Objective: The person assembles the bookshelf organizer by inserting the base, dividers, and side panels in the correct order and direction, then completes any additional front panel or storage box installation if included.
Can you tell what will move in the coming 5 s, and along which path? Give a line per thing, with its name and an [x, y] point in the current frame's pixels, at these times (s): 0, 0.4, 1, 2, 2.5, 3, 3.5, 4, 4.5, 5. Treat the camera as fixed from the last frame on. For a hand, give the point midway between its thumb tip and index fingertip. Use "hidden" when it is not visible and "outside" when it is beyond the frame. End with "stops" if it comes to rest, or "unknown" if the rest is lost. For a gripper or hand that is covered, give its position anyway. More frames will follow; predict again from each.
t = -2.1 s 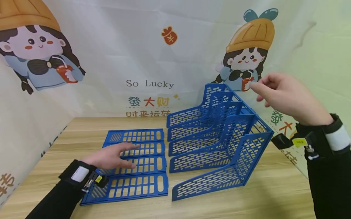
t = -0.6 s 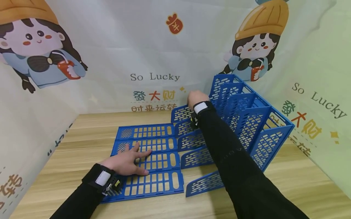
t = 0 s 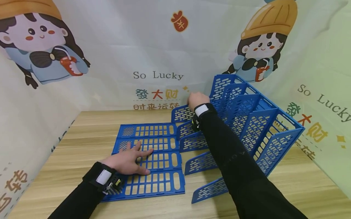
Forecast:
right hand: [184, 104] [183, 106] [176, 114] [174, 118] [187, 106] [186, 106] [186, 108] [184, 110] [179, 118] [179, 124]

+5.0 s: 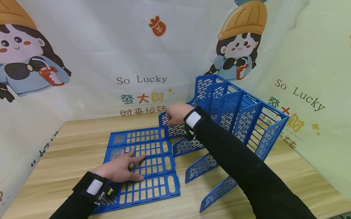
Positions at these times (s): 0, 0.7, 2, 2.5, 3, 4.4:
blue file rack divider assembly: [226, 133] [225, 132] [222, 133] [219, 133] stops
right hand: [166, 126] [171, 135] [182, 167] [174, 150] [166, 136] [174, 175]

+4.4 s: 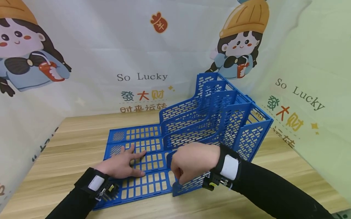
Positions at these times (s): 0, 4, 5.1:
blue file rack divider assembly: [217, 132] hidden [202, 134]
left hand: [145, 158] [147, 157] [109, 173]

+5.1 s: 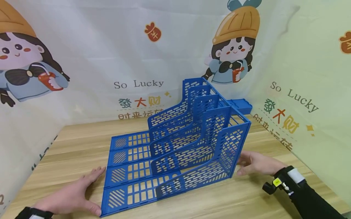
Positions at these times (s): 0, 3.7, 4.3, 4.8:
blue slotted base panel: [143, 167] [150, 167] stops
left hand: [105, 180] [120, 157] [118, 160] [112, 180]

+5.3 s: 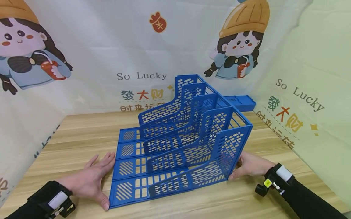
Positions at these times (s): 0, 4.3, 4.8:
blue file rack divider assembly: [195, 137] hidden [186, 139]
left hand: [116, 174] [122, 163] [121, 165]

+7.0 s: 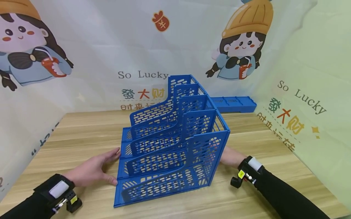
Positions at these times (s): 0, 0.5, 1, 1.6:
left hand: [121, 160] [122, 161] [122, 168] [123, 178]
right hand: [199, 148] [204, 152] [204, 157] [205, 168]

